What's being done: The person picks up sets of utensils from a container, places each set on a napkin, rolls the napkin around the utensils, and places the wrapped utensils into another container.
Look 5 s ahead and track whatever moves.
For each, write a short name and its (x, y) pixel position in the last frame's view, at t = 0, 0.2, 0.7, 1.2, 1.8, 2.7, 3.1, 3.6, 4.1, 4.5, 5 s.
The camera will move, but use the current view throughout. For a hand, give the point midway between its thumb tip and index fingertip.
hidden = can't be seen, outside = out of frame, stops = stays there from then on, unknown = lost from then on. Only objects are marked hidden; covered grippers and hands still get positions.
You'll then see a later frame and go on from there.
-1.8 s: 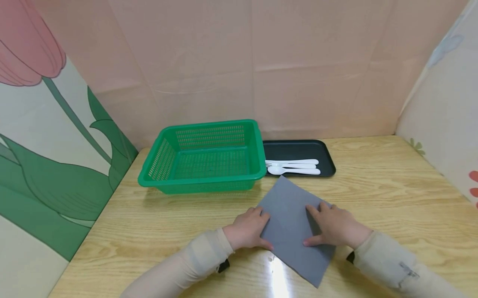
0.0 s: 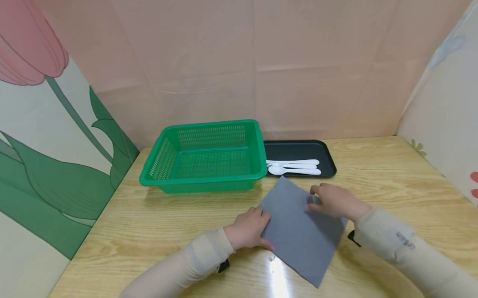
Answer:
right hand: (318, 203) (318, 199) (319, 192) (321, 189) (323, 184) (320, 177) (318, 175) (316, 174) (313, 172) (311, 171) (307, 172)

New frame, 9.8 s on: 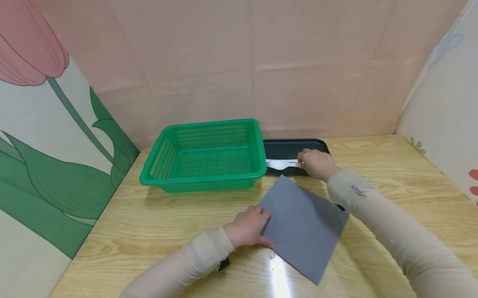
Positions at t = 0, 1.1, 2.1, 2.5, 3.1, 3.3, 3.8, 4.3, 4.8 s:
white plastic spoon: (293, 165) (293, 166) (295, 172) (295, 172) (295, 174) (295, 174) (295, 175) stops
right hand: (308, 167) (309, 169) (311, 175) (311, 175) (311, 177) (311, 178) (311, 180) stops

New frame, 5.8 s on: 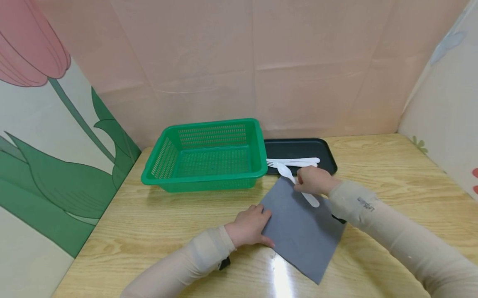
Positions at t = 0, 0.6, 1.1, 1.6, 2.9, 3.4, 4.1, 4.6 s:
white plastic spoon: (296, 183) (294, 188) (294, 190) (292, 192) (287, 199) stops
right hand: (308, 189) (306, 193) (303, 193) (301, 195) (296, 201) stops

